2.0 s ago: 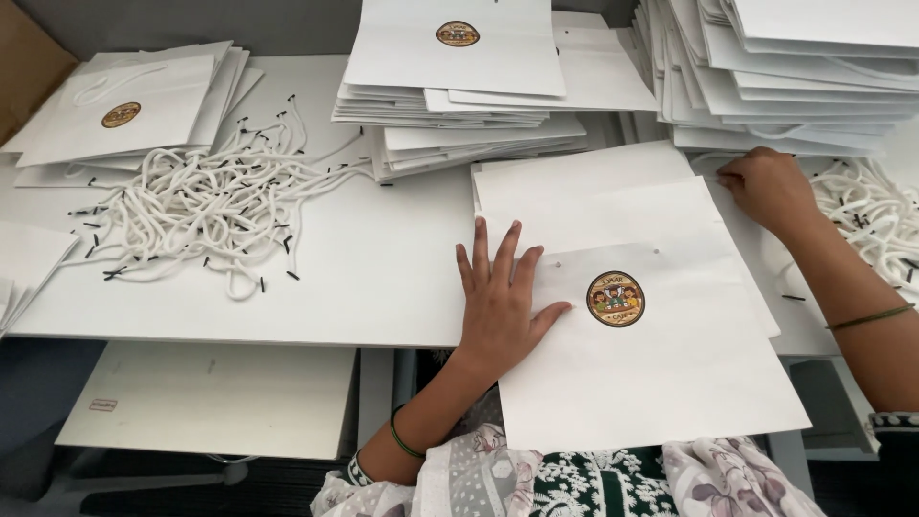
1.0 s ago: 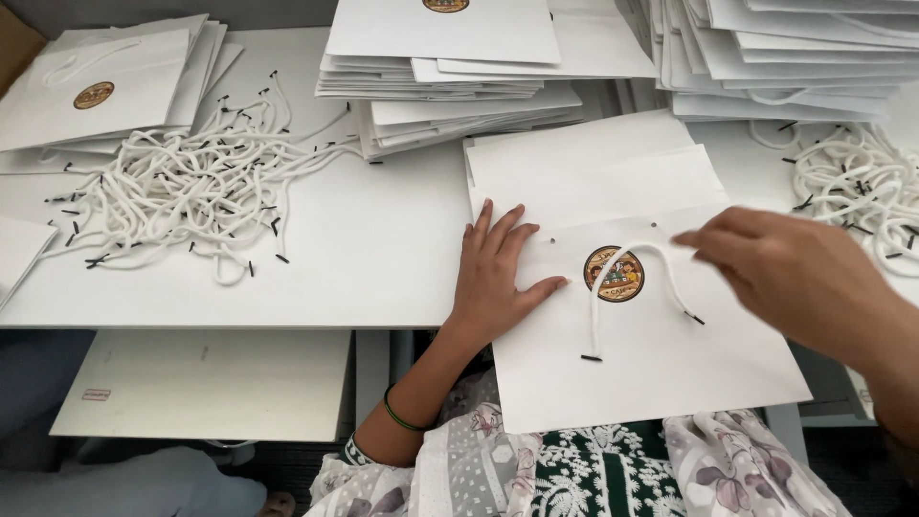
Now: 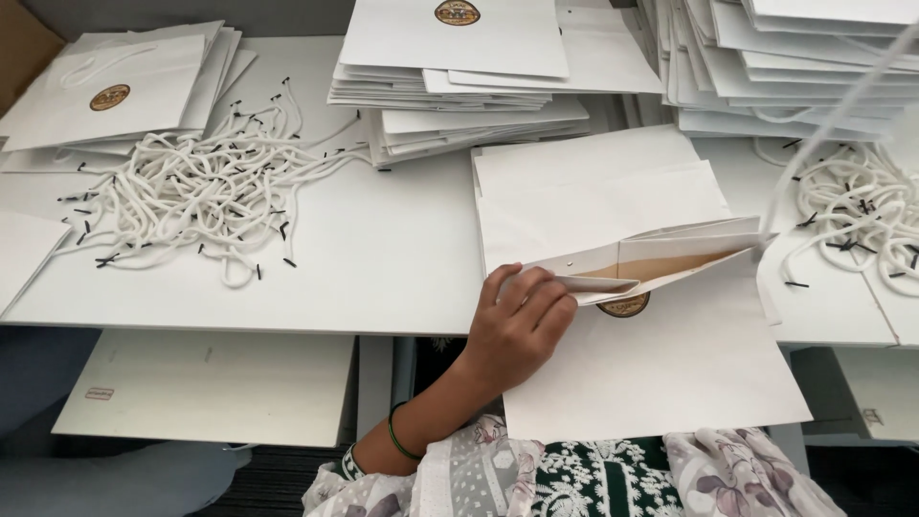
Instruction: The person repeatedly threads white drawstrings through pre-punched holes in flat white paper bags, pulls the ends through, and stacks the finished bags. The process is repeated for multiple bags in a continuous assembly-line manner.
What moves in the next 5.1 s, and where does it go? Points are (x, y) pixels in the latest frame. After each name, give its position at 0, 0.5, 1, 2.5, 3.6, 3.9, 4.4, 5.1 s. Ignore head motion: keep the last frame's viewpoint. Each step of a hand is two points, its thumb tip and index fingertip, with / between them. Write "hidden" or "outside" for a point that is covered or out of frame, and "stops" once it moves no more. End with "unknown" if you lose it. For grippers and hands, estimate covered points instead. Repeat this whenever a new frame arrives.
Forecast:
white drawstring with black tips: (635, 216) (628, 189) (631, 193) (625, 206) (680, 231) (686, 216) (707, 211) (664, 227)
left hand: (569, 304)/(568, 297) (569, 316)/(568, 316) (570, 315)/(569, 313) (587, 322)/(568, 311) (612, 340)/(633, 267) (619, 335)/(653, 289) (610, 318)/(640, 297) (613, 317)/(638, 296)

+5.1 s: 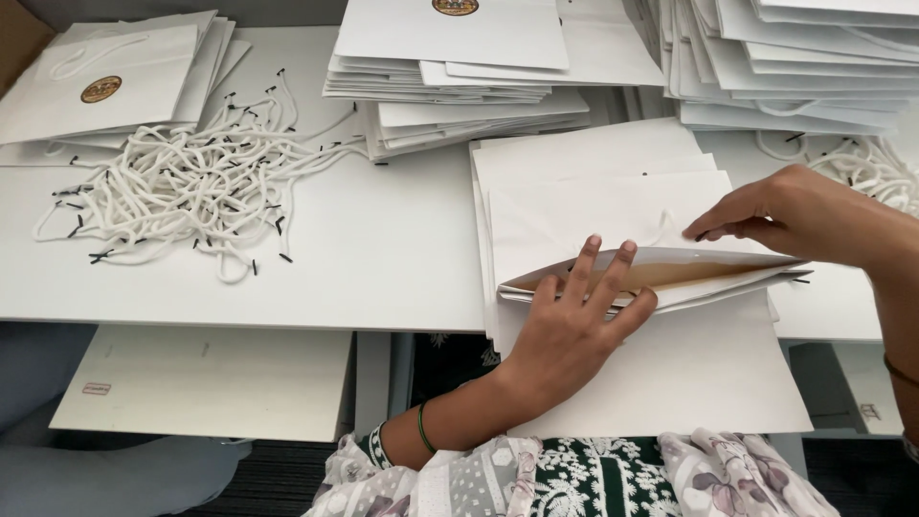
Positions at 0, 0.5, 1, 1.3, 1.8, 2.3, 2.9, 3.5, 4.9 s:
white paper bag with round logo: (649, 309) (649, 308) (650, 308) (651, 306) (650, 303) (649, 305) (650, 304) (653, 309) (629, 307)
white drawstring with black tips: (666, 220) (667, 227) (668, 223) (668, 222) (664, 219) (654, 229) (692, 195) (652, 196) (652, 196)
left hand: (613, 312)/(639, 291) (611, 311)/(641, 291) (613, 315)/(642, 288) (618, 321)/(643, 288) (618, 320)/(640, 286) (619, 322)/(641, 288) (618, 336)/(641, 281) (608, 332)/(608, 290) (575, 311)/(548, 240)
right hand: (715, 236)/(699, 225) (709, 250)/(690, 244) (723, 256)/(690, 233) (719, 262)/(678, 215) (722, 262)/(692, 244) (702, 265)/(687, 246) (744, 205)/(729, 205) (746, 252)/(749, 229) unknown

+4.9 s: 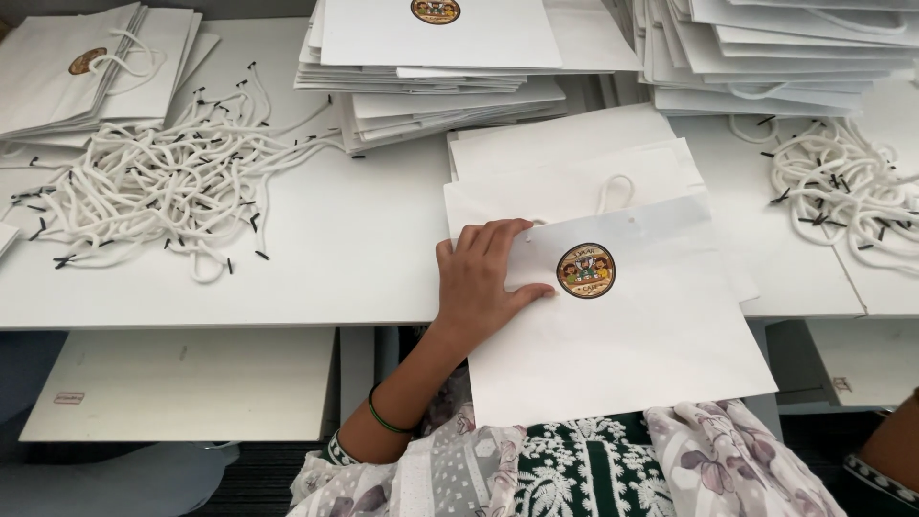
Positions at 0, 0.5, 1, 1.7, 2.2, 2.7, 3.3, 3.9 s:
white drawstring with black tips: hidden hidden (744, 314) (566, 334) (564, 338) (561, 340) (562, 346) (574, 339)
left hand: (555, 297)/(525, 227) (558, 292)/(526, 222) (557, 292)/(529, 222) (558, 292)/(530, 222) (558, 291)/(533, 225) (559, 291)/(533, 224) (558, 288)/(524, 255) (551, 279)/(524, 248)

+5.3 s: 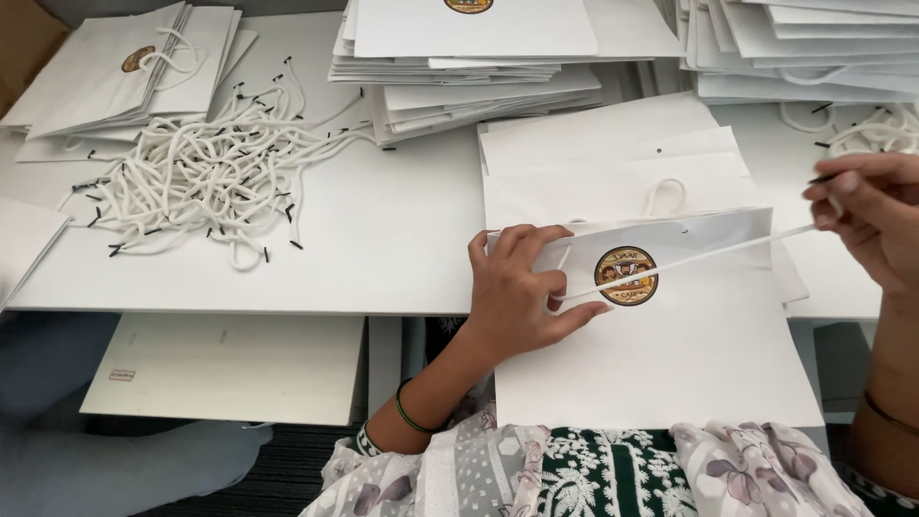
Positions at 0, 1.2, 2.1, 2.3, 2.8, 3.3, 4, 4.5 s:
white paper bag with round logo: (643, 290) (644, 287) (643, 286) (643, 286) (640, 293) (655, 298) (661, 286) (710, 245)
white drawstring with black tips: (675, 264) (624, 305) (614, 287) (617, 285) (673, 282) (713, 269) (707, 289) (707, 289)
left hand: (588, 306)/(547, 311) (572, 304)/(555, 312) (570, 302)/(559, 305) (570, 304)/(556, 308) (577, 307)/(552, 303) (549, 258)/(491, 193) (555, 268)/(518, 205) (557, 257)/(554, 216)
right hand: (847, 179)/(827, 173) (688, 250)/(694, 237) (695, 237)/(687, 220) (696, 249)/(692, 229) (730, 255)/(728, 254) (800, 228)/(792, 238) (752, 200)/(742, 142) (790, 155)/(800, 154)

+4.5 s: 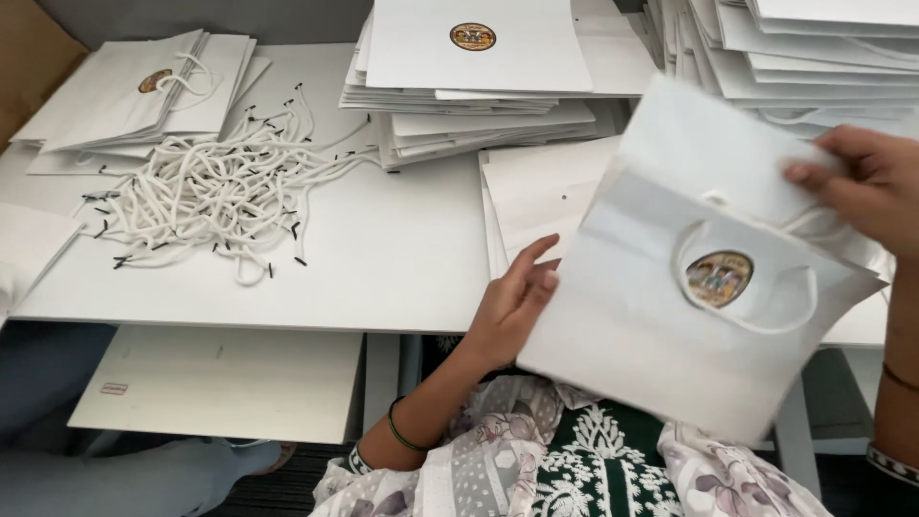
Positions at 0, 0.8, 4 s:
white paper bag with round logo: (704, 273) (842, 28) (833, 20)
white paper bag with round logo: (553, 215) (553, 215) (648, 301)
left hand: (558, 280)/(555, 240) (527, 269)/(544, 239) (570, 352)/(549, 229)
right hand: (780, 189)/(789, 188) (902, 42)/(876, 38) (798, 196)/(789, 208)

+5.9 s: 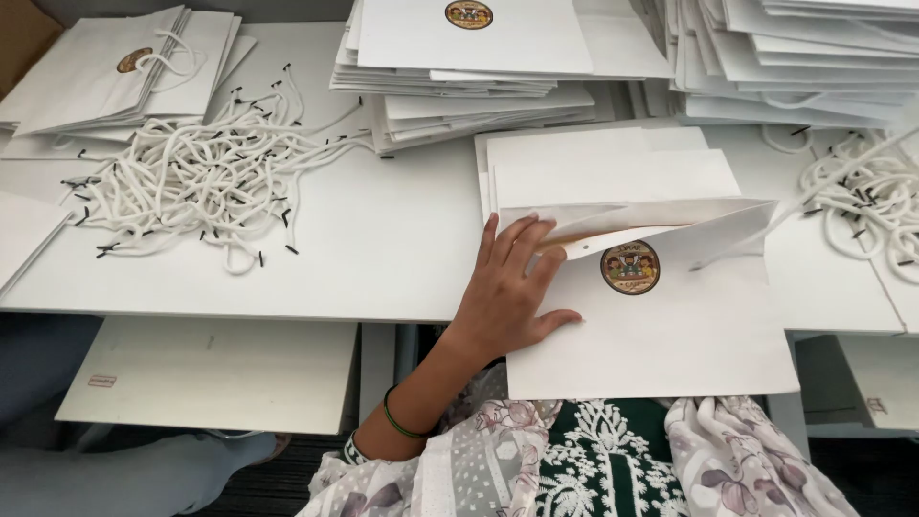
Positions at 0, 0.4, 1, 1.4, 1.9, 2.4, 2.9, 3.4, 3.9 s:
white drawstring with black tips: hidden (832, 34) (573, 199) (577, 195) (603, 182) (587, 188) (589, 187) (594, 184) (613, 181)
left hand: (579, 320)/(560, 256) (584, 322)/(554, 217) (590, 309)/(564, 274) (590, 305)/(555, 285) stops

